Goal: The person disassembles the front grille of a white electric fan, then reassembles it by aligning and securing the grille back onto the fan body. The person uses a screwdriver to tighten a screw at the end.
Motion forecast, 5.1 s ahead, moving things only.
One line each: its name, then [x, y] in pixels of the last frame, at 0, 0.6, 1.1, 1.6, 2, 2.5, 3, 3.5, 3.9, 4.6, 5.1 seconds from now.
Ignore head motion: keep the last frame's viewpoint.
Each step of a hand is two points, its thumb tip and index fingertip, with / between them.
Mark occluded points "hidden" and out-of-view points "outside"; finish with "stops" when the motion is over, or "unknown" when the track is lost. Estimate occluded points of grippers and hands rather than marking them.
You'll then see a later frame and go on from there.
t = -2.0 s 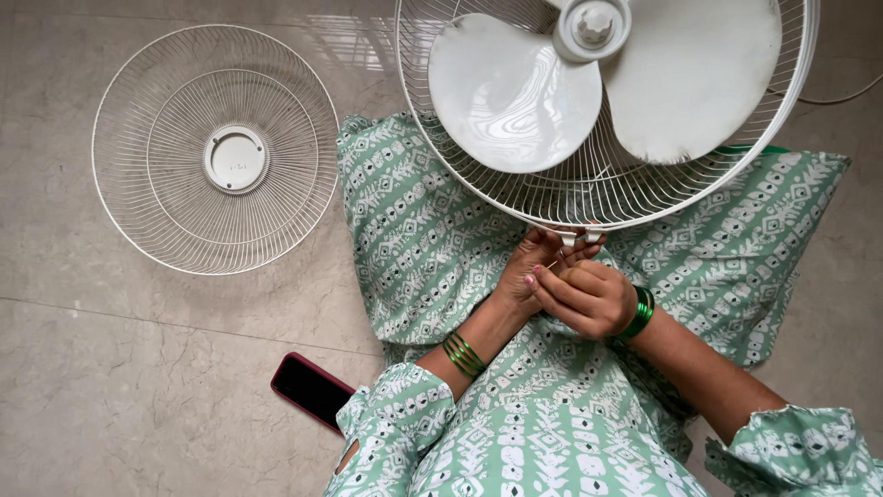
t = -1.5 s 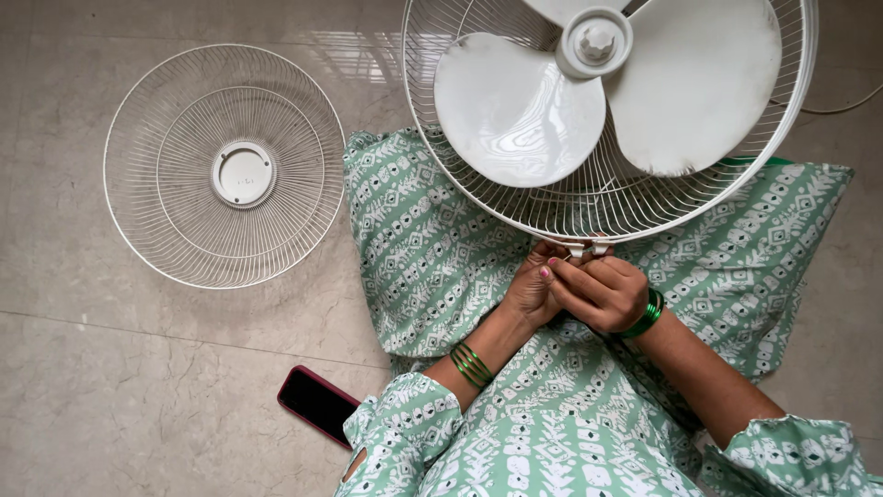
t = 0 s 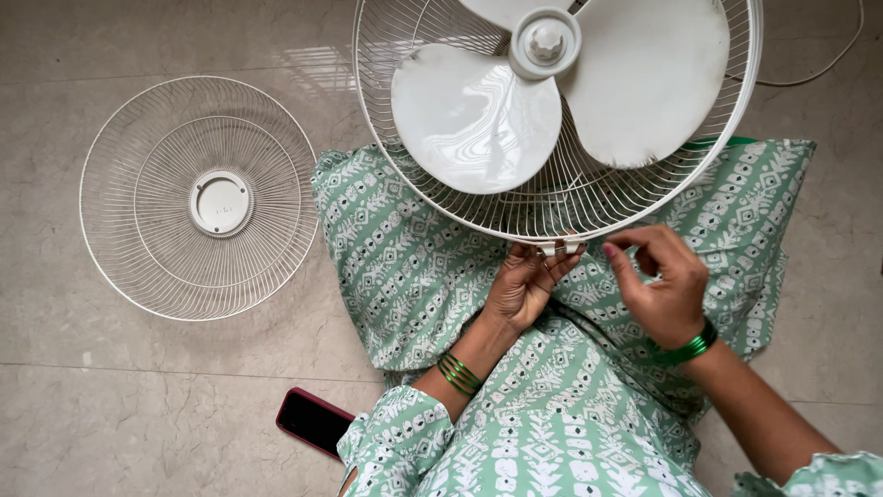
white plastic grille rim ring: [557, 86] [558, 92] [554, 93] [551, 102] [559, 119] [559, 122] [557, 120] [551, 119] [553, 115] stops
left hand: [539, 254]/[542, 233] [545, 259]/[546, 243] [543, 260]/[548, 243] [531, 267]/[536, 256] [520, 279]/[525, 262] [520, 273]/[516, 268] [534, 273]/[536, 262] [532, 270]/[535, 260] [500, 256]/[500, 244] [533, 265]/[540, 258] [544, 263]/[552, 255]
right hand: [607, 245]/[614, 235] [535, 258]/[582, 240] [546, 262]/[601, 229] [596, 252]/[584, 247] [589, 263]/[578, 257] [596, 256]/[590, 259] [592, 272]/[586, 255] [591, 273]/[589, 263] [569, 263]/[565, 247] [589, 263]/[590, 253] [585, 262]/[588, 252]

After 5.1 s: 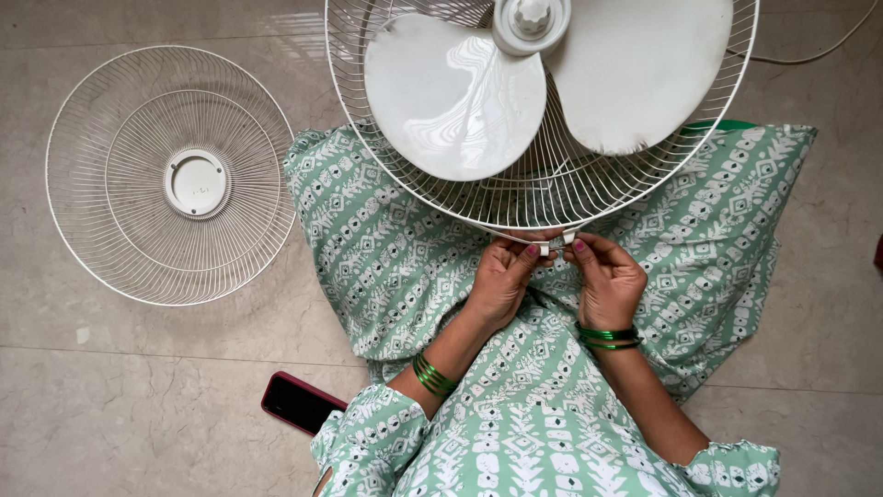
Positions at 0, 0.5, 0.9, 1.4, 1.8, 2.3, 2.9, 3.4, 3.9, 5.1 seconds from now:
left hand: [536, 246]/[545, 238] [539, 247]/[545, 241] [537, 250]/[541, 245] [534, 251]/[539, 247] [535, 253]/[537, 247] [531, 251]/[532, 244] [533, 250]/[535, 240] [524, 253]/[529, 249] [529, 258]/[530, 252] [467, 218]/[446, 196]
right hand: [579, 244]/[582, 234] [581, 248]/[583, 239] [582, 246]/[582, 237] [578, 258]/[575, 246] [574, 257]/[575, 246] [573, 256]/[575, 245] [566, 257]/[569, 247] [562, 256]/[565, 246] [561, 253]/[563, 248] [570, 255]/[571, 250]

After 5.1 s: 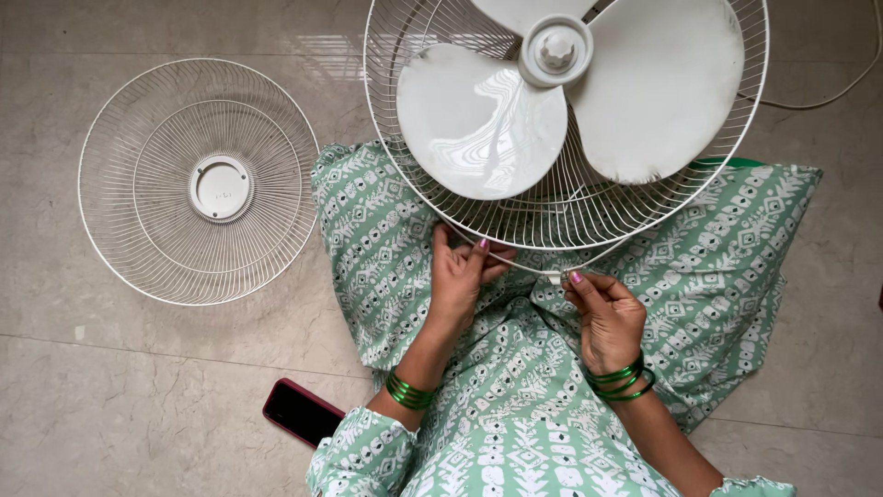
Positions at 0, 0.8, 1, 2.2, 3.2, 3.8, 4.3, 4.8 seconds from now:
white plastic grille rim ring: [566, 104] [558, 124] [559, 128] [633, 26] [582, 43] [580, 64] stops
left hand: [481, 237]/[462, 215] [484, 266]/[469, 248] [482, 274]/[467, 257] [533, 166]/[509, 127] [464, 205]/[449, 178] [467, 214]/[454, 193] stops
right hand: [581, 279]/[582, 274] [595, 302]/[582, 285] [590, 311]/[587, 297] [633, 241]/[647, 222] [587, 253]/[594, 236] [588, 260]/[597, 240] stops

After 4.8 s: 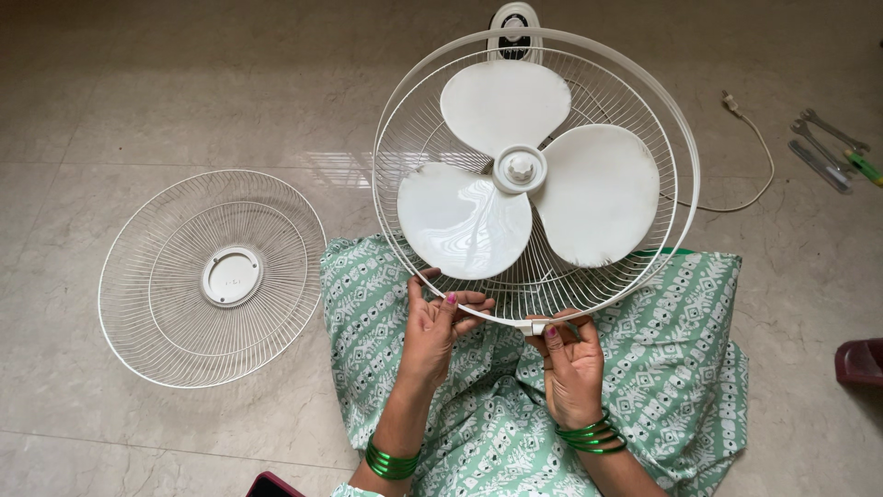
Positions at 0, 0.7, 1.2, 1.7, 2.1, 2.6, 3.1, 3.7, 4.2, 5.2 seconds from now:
white plastic grille rim ring: [537, 178] [534, 182] [536, 181] [535, 181] [535, 182] [534, 178] [531, 175] [527, 177] [533, 180] [525, 195]
left hand: [451, 288]/[440, 270] [450, 289]/[442, 272] [451, 289]/[440, 272] [449, 289]/[440, 272] [450, 290]/[441, 273] [454, 291]/[441, 275] [459, 293]/[444, 273] [444, 298]/[431, 280] [436, 296]/[423, 277] [439, 294]/[418, 274]
right hand: [549, 331]/[556, 315] [549, 331]/[555, 313] [549, 330]/[555, 314] [548, 329]/[554, 314] [548, 331]/[555, 315] [553, 333]/[557, 318] [560, 332]/[563, 317] [543, 334]/[543, 322] [533, 334]/[532, 321] [525, 333]/[527, 320]

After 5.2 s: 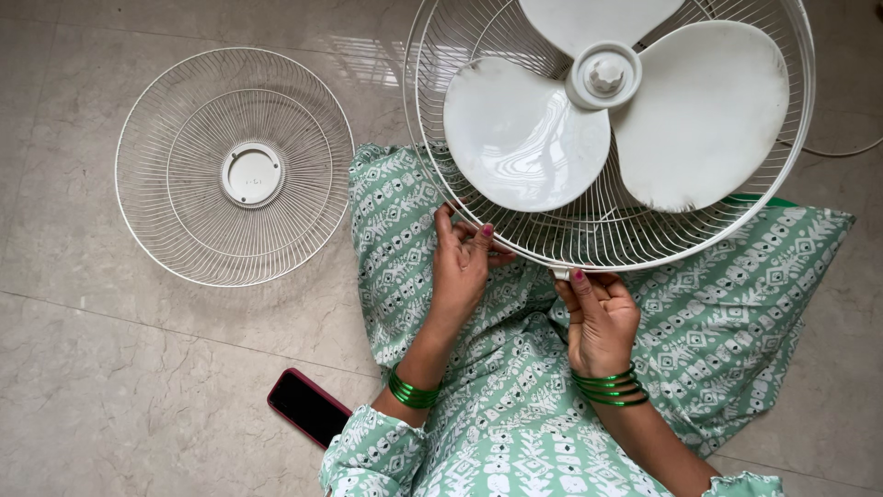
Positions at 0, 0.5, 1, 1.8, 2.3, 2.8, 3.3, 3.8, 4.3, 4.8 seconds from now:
white plastic grille rim ring: [610, 110] [626, 114] [626, 99] [618, 92] [620, 111] [622, 117] [620, 125] [616, 119] stops
left hand: [487, 223]/[463, 197] [509, 230]/[481, 203] [541, 251]/[466, 207] [548, 253]/[466, 211] [543, 256]/[462, 215] stops
right hand: [578, 275]/[582, 261] [576, 274]/[587, 261] [573, 274]/[581, 259] [570, 270]/[585, 255] [567, 277]/[569, 268] [577, 282]/[572, 274] [558, 283]/[553, 269] [571, 283]/[572, 274] [570, 281]/[572, 276] [564, 284]/[567, 274]

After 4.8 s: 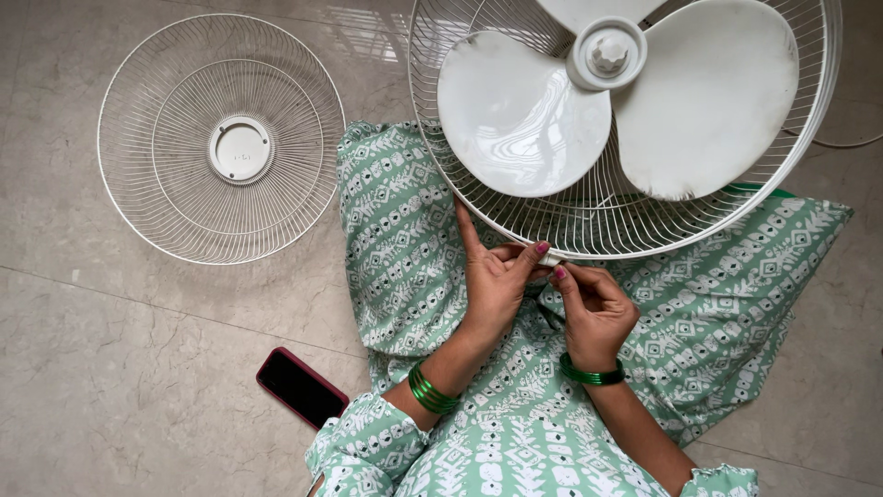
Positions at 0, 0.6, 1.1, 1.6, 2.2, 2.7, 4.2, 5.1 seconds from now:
white plastic grille rim ring: [626, 102] [632, 103] [632, 102] [630, 102] [620, 95] [620, 91] [652, 93] [615, 69]
left hand: [537, 247]/[457, 201] [532, 243]/[466, 206] [531, 260]/[494, 219] [535, 263]/[541, 241] [536, 260]/[543, 237] [535, 250]/[545, 235] [533, 262]/[521, 223] [525, 264]/[499, 222]
right hand: [562, 274]/[566, 264] [560, 271]/[566, 265] [564, 272]/[569, 266] [567, 275]/[575, 268] [566, 284]/[569, 267] [562, 302]/[568, 261] outside/[873, 29] outside

